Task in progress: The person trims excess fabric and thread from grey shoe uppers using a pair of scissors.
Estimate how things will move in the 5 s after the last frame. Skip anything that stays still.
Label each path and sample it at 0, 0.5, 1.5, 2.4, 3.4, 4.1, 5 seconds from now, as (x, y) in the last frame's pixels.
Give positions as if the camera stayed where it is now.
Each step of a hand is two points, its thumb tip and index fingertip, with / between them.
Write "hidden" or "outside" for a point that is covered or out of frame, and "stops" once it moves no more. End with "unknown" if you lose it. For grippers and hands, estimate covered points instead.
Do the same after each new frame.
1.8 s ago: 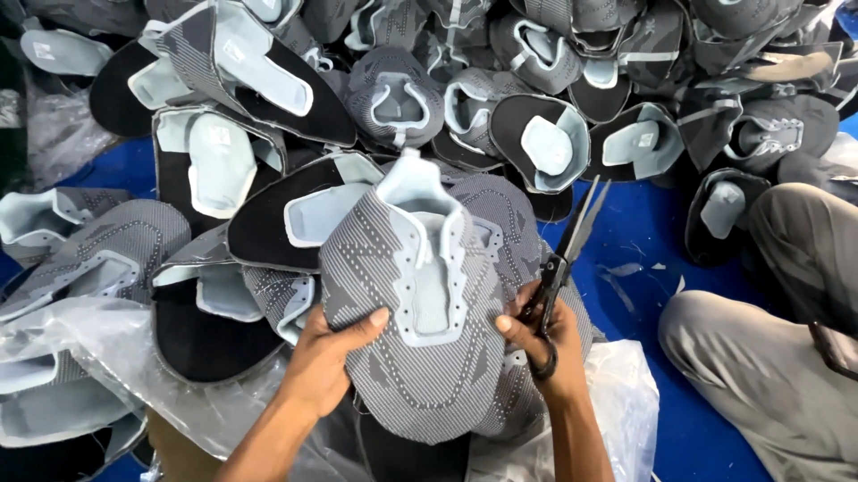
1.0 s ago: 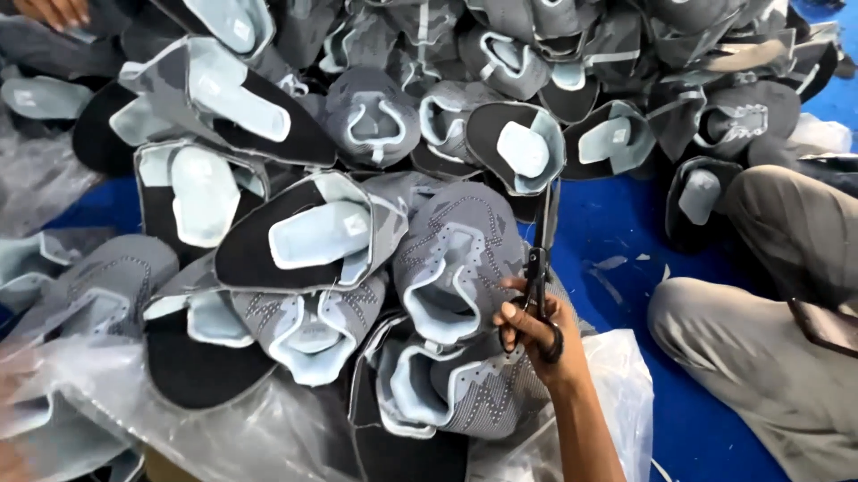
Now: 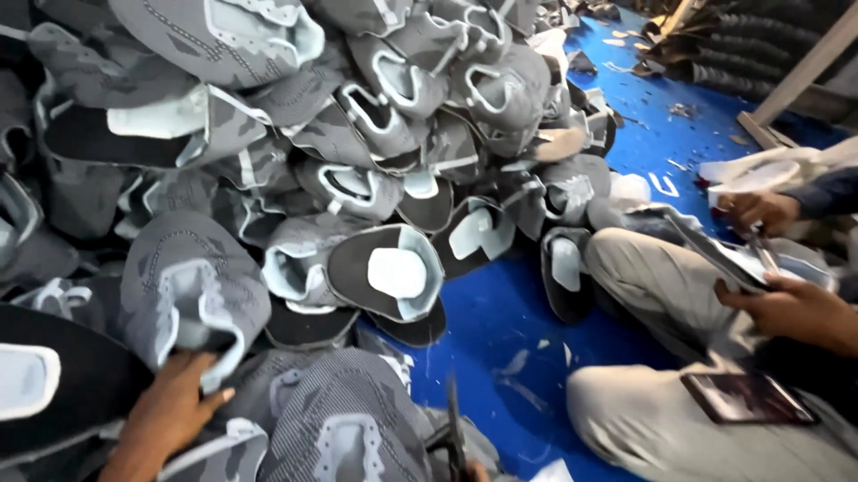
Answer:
black-handled scissors: (454, 435) (473, 442) (521, 460) outside (570, 463) (530, 464) outside
grey knit shoe upper: (194, 292) (207, 287) (275, 440) (287, 409) outside (394, 456) outside
left hand: (230, 392)/(210, 357) (244, 377)/(225, 349) outside (312, 481)/(301, 454) (262, 433)/(290, 416) (342, 480)/(349, 418) outside/(304, 465)
right hand: (760, 274)/(723, 286) (764, 263)/(719, 280) (510, 449)/(504, 455) outside outside outside/(462, 479) outside

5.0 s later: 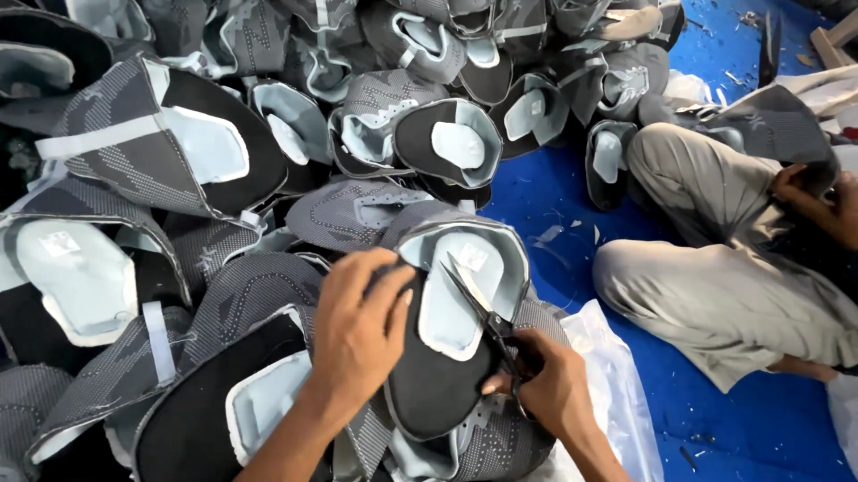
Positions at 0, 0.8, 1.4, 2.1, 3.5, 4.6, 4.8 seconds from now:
black-handled scissors: (493, 324) (485, 328) (510, 338) (501, 329) (508, 354) (504, 349) (493, 343)
grey knit shoe upper: (445, 319) (439, 317) (444, 324) (440, 333) (463, 341) stops
left hand: (407, 297)/(399, 259) (419, 288)/(414, 268) (414, 287)/(412, 276) (410, 293)/(409, 281) (424, 299)/(414, 296) (425, 310)/(415, 298) (424, 314)/(417, 297)
right hand: (484, 386)/(514, 337) (473, 385)/(504, 346) (509, 396)/(544, 349) (509, 387)/(536, 339) (524, 414)/(547, 358) (532, 403)/(544, 352) (528, 392)/(535, 345)

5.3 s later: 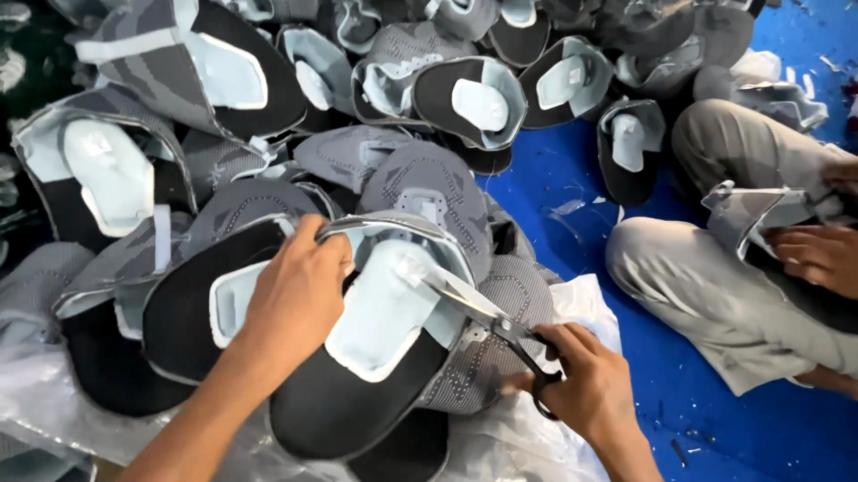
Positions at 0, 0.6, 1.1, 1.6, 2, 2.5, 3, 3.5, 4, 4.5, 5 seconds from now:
black-handled scissors: (503, 327) (492, 317) (494, 332) (480, 341) (477, 330) (466, 326) (479, 341) (464, 340) (531, 313) (553, 297) (544, 264)
grey knit shoe upper: (375, 332) (380, 324) (376, 325) (372, 331) (374, 327) (374, 325) (373, 326) (380, 327) (394, 334) (431, 202) (417, 290)
left hand: (341, 264)/(340, 259) (394, 292)/(388, 283) (373, 289)/(371, 279) (379, 289)/(372, 276) (382, 289)/(380, 281) (386, 286)/(381, 284) (380, 289)/(374, 280) (383, 297)/(381, 284) (349, 292)/(310, 275) (307, 291)/(275, 255) (302, 295)/(301, 253)
right hand: (503, 384)/(534, 328) (498, 364)/(527, 320) (504, 377)/(531, 338) (507, 391)/(516, 345) (505, 379)/(518, 332) (492, 372)/(503, 327) (498, 398)/(515, 340) (493, 387)/(499, 344) (509, 387)/(534, 343) (550, 372)/(523, 334) (528, 334)/(509, 279)

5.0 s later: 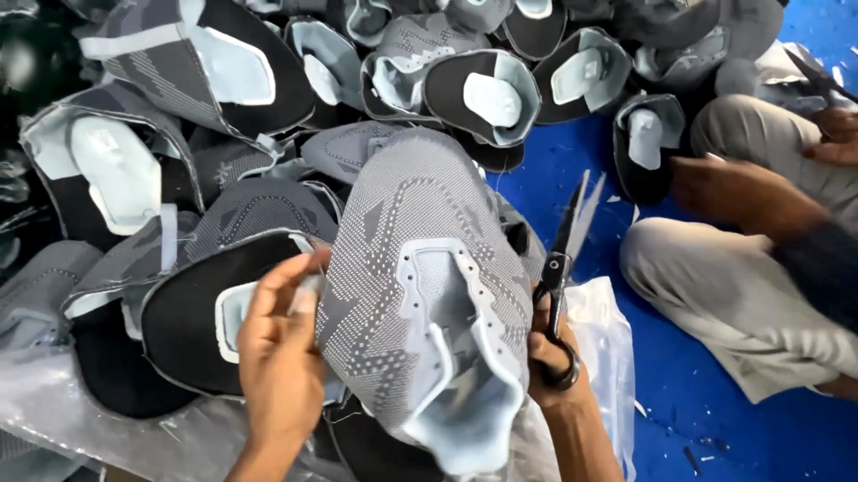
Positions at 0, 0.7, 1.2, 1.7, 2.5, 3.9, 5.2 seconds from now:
black-handled scissors: (555, 268) (520, 265) (461, 289) (543, 268) (526, 266) (533, 269) (512, 269)
grey knit shoe upper: (264, 302) (264, 302) (285, 313) (437, 277) (419, 257) (422, 257) (393, 267)
left hand: (312, 300)/(311, 257) (227, 300)/(185, 265) (281, 251)/(258, 228) (375, 255)/(370, 249) (385, 244)/(382, 231) (381, 232)/(380, 208) (365, 249)/(380, 218)
right hand: (539, 339)/(519, 282) (492, 322)/(497, 294) (450, 344)/(457, 304) (515, 320)/(517, 293) (480, 302)/(492, 294) (486, 302)/(502, 295) (481, 305)/(513, 273)

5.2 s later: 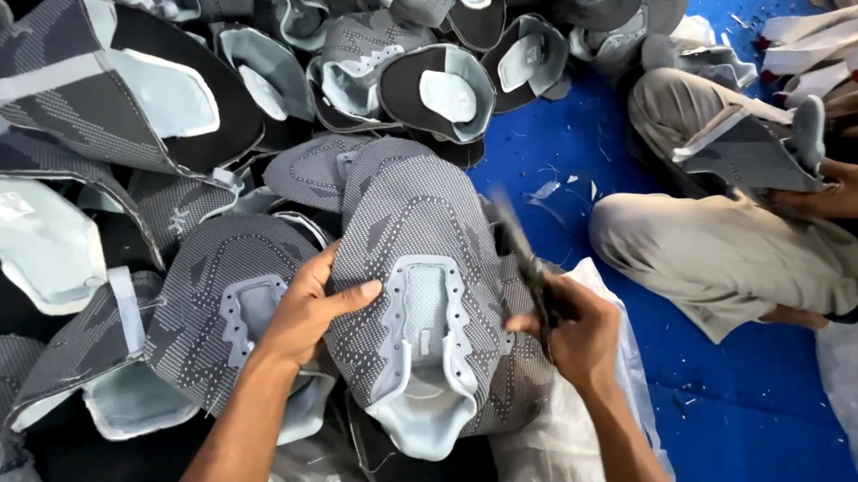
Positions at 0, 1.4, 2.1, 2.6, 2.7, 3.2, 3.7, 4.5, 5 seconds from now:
black-handled scissors: (531, 274) (505, 316) (525, 254) (532, 245) (542, 234) (579, 244) (581, 256) (566, 263) (516, 287)
grey knit shoe upper: (413, 301) (404, 245) (408, 259) (429, 297) (429, 286) (479, 334) (450, 299) (441, 332) (430, 359)
left hand: (378, 288)/(382, 247) (348, 246)/(351, 236) (382, 284)/(383, 261) (329, 301)/(364, 276) (329, 307)/(361, 289) (433, 391)/(466, 359) (360, 370)/(375, 308) (399, 356)/(378, 315) (421, 342)/(418, 322)
right hand: (510, 320)/(529, 276) (497, 376)/(499, 339) (502, 302)/(503, 293) (523, 305)/(500, 308) (556, 285)/(514, 275) (593, 296)/(547, 278) (527, 317)/(546, 290) (517, 325)/(528, 297) (487, 335)/(509, 317)

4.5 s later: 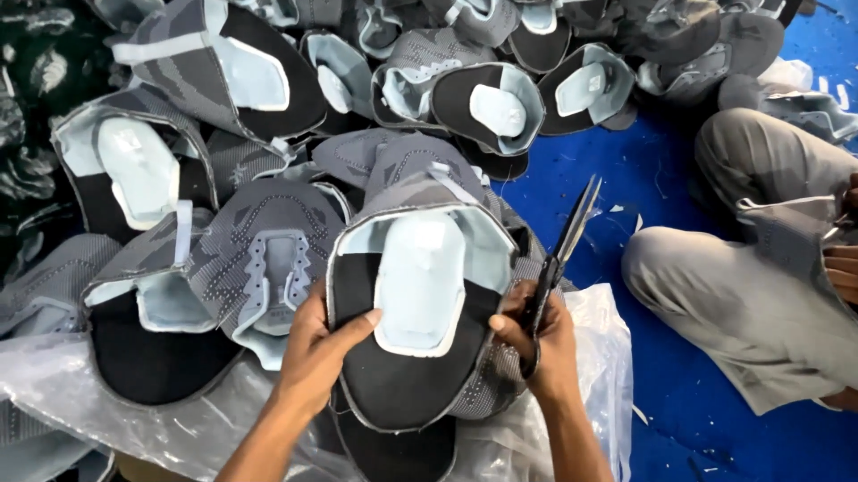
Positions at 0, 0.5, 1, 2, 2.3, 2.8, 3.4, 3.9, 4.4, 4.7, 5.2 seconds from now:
black-handled scissors: (551, 272) (502, 287) (495, 283) (490, 280) (491, 277) (493, 278) (493, 278) (492, 278) (493, 280) (510, 307) (487, 324)
grey knit shoe upper: (418, 305) (404, 328) (403, 327) (400, 323) (398, 320) (401, 323) (405, 323) (403, 318) (400, 325) stops
left hand: (373, 313)/(366, 276) (397, 308)/(398, 290) (394, 297)/(387, 289) (390, 299)/(393, 289) (397, 297)/(398, 288) (393, 296)/(397, 291) (404, 295)/(395, 292) (400, 291)/(383, 272) (408, 302)/(387, 283) (397, 296)/(389, 294) (393, 293)/(386, 294)
right hand: (492, 319)/(510, 297) (465, 324)/(490, 314) (460, 324)/(485, 315) (458, 324)/(477, 312) (456, 324)/(475, 313) (459, 324)/(479, 316) (459, 324)/(482, 316) (459, 322)/(483, 316) (462, 326)/(484, 319) (499, 362)/(528, 309) (512, 364)/(521, 320)

